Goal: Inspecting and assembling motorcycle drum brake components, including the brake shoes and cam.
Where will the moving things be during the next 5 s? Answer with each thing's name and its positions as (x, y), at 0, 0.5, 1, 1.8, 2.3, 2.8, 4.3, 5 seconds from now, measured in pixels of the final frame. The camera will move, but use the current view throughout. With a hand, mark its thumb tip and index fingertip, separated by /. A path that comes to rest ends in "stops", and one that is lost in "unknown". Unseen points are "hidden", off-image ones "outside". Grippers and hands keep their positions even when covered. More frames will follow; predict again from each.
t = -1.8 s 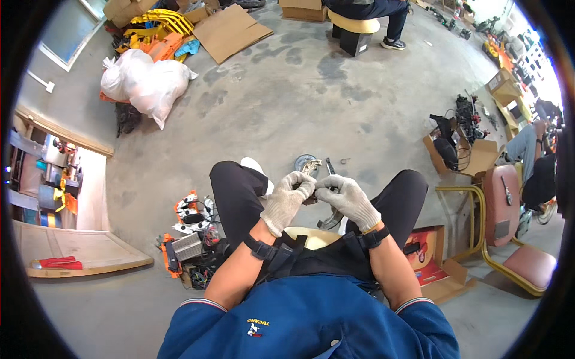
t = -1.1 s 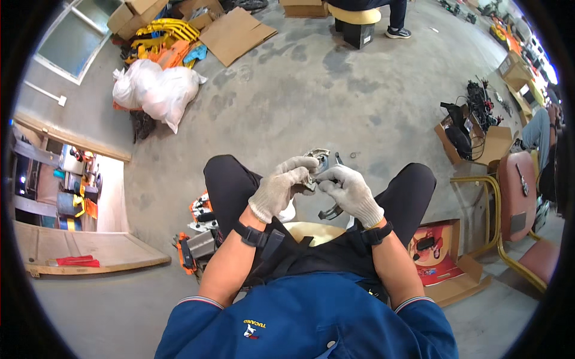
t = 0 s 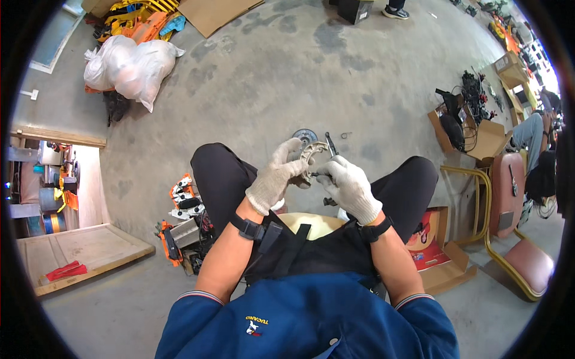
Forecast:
curved metal brake shoe with springs: (304, 162) (299, 160) (295, 162) (304, 171) (301, 165) (303, 167) (295, 178) (303, 178)
curved metal brake shoe: (332, 199) (330, 201) (339, 201) (342, 176) (337, 189) (329, 195) (329, 200) (336, 172)
left hand: (305, 162)/(299, 143) (311, 169)/(309, 157) (309, 171)/(304, 158) (309, 179)/(309, 150) (306, 171)/(306, 155) (309, 172)/(311, 157) (302, 174)/(301, 165) (316, 184)/(319, 156)
right hand: (322, 179)/(324, 173) (321, 181)/(321, 173) (327, 174)/(328, 165) (349, 143)/(338, 146) (332, 162)/(327, 155) (321, 170)/(314, 163) (321, 177)/(318, 169) (341, 152)/(336, 138)

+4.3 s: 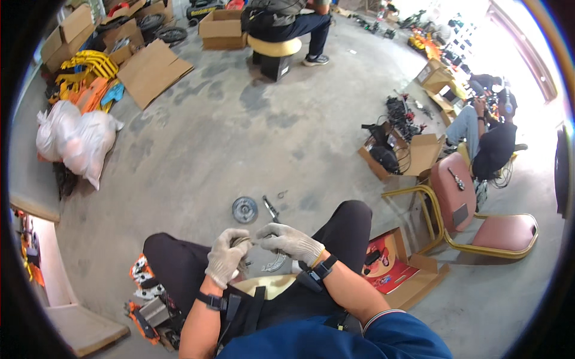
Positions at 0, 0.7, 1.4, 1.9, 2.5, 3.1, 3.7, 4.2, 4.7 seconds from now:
curved metal brake shoe: (277, 261) (276, 236) (264, 218) (269, 223) (264, 235) (257, 242) stops
left hand: (245, 244)/(243, 236) (260, 252)/(257, 225) (257, 249)/(256, 230) (245, 237)/(242, 223) (238, 231)/(239, 224) (240, 232)/(238, 224) stops
right hand: (263, 244)/(259, 237) (275, 218)/(269, 205) (265, 223)/(259, 217) (271, 219)/(264, 213) (264, 227)/(260, 224) (259, 234)/(255, 235) (257, 237)/(250, 236) stops

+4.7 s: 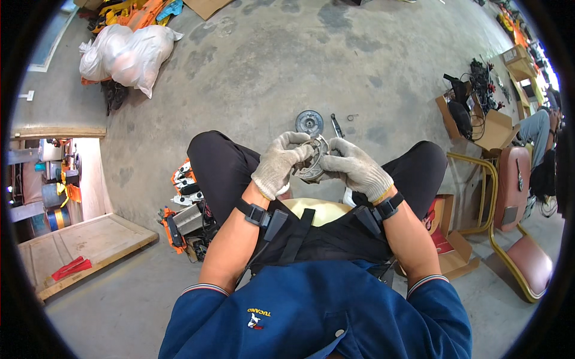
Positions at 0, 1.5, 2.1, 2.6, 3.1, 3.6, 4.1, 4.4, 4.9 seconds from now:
curved metal brake shoe: (319, 161) (322, 161) (322, 165) (324, 164) (323, 164) (324, 163) (324, 161) (341, 157) (328, 162)
right hand: (323, 157)/(319, 152) (326, 158)/(321, 148) (326, 160)/(321, 148) (327, 159)/(321, 149) (326, 160)/(323, 151) (327, 154)/(322, 149) (328, 151)/(324, 148) (340, 144)/(333, 135) (330, 149)/(325, 148)

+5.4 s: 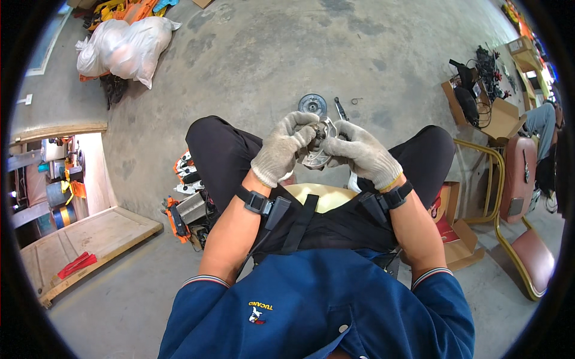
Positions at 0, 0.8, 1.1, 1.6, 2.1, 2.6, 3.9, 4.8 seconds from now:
curved metal brake shoe: (325, 150) (319, 155) (318, 154) (320, 152) (324, 153) (334, 152) (338, 147) (338, 141)
left hand: (313, 127)/(315, 120) (313, 132)/(314, 120) (314, 133)/(314, 121) (314, 131)/(315, 123) (314, 130)/(315, 123) (313, 126)/(315, 121) (314, 132)/(313, 138) (316, 129)/(316, 139)
right hand: (326, 137)/(323, 136) (320, 146)/(320, 136) (320, 146)/(321, 133) (319, 147)/(322, 135) (320, 147)/(323, 136) (327, 136)/(327, 136) (328, 142)/(325, 132) (323, 152)/(319, 142)

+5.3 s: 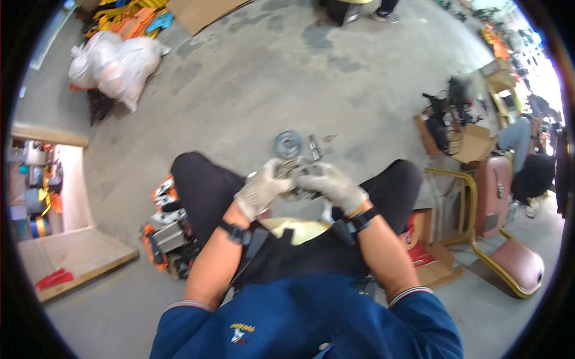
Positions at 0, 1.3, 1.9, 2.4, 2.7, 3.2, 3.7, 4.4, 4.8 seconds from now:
curved metal brake shoe: (308, 177) (306, 176) (307, 174) (316, 171) (320, 170) (323, 173) (318, 180) stops
left hand: (294, 181)/(287, 167) (291, 191)/(294, 183) (295, 187)/(300, 172) (303, 182)/(303, 166) (299, 182)/(300, 164) (301, 192)/(306, 166) (304, 194)/(310, 169) (303, 194)/(304, 171) (303, 195)/(304, 173)
right hand: (299, 180)/(294, 173) (296, 178)/(288, 164) (295, 178)/(289, 163) (309, 180)/(305, 161) (317, 178)/(312, 166) (318, 179)/(313, 173) (315, 182)/(310, 176) (313, 185)/(309, 181) (315, 185)/(311, 183)

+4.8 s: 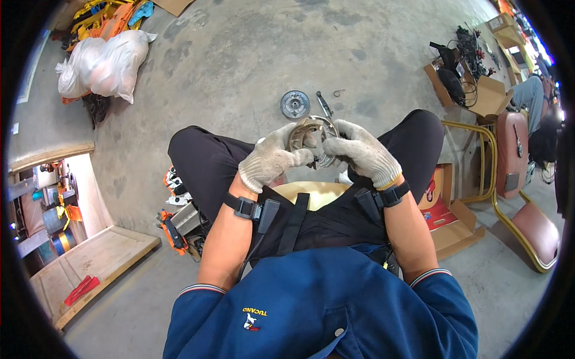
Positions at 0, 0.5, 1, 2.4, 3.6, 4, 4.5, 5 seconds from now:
curved metal brake shoe: (329, 137) (331, 137) (334, 130) (326, 131) (323, 133) (320, 135) (316, 138) (311, 141)
left hand: (315, 155)/(314, 130) (316, 154)/(316, 130) (313, 143)/(309, 131) (306, 134)/(312, 138) (308, 123)/(303, 130) (307, 126)/(301, 134) (301, 137)/(291, 146) (291, 137)/(291, 142)
right hand: (327, 143)/(324, 140) (326, 143)/(327, 140) (329, 137)/(328, 139) (316, 138)/(320, 133) (325, 119)/(320, 124) (314, 124)/(315, 128) (313, 127)/(312, 127) (313, 125)/(308, 130)

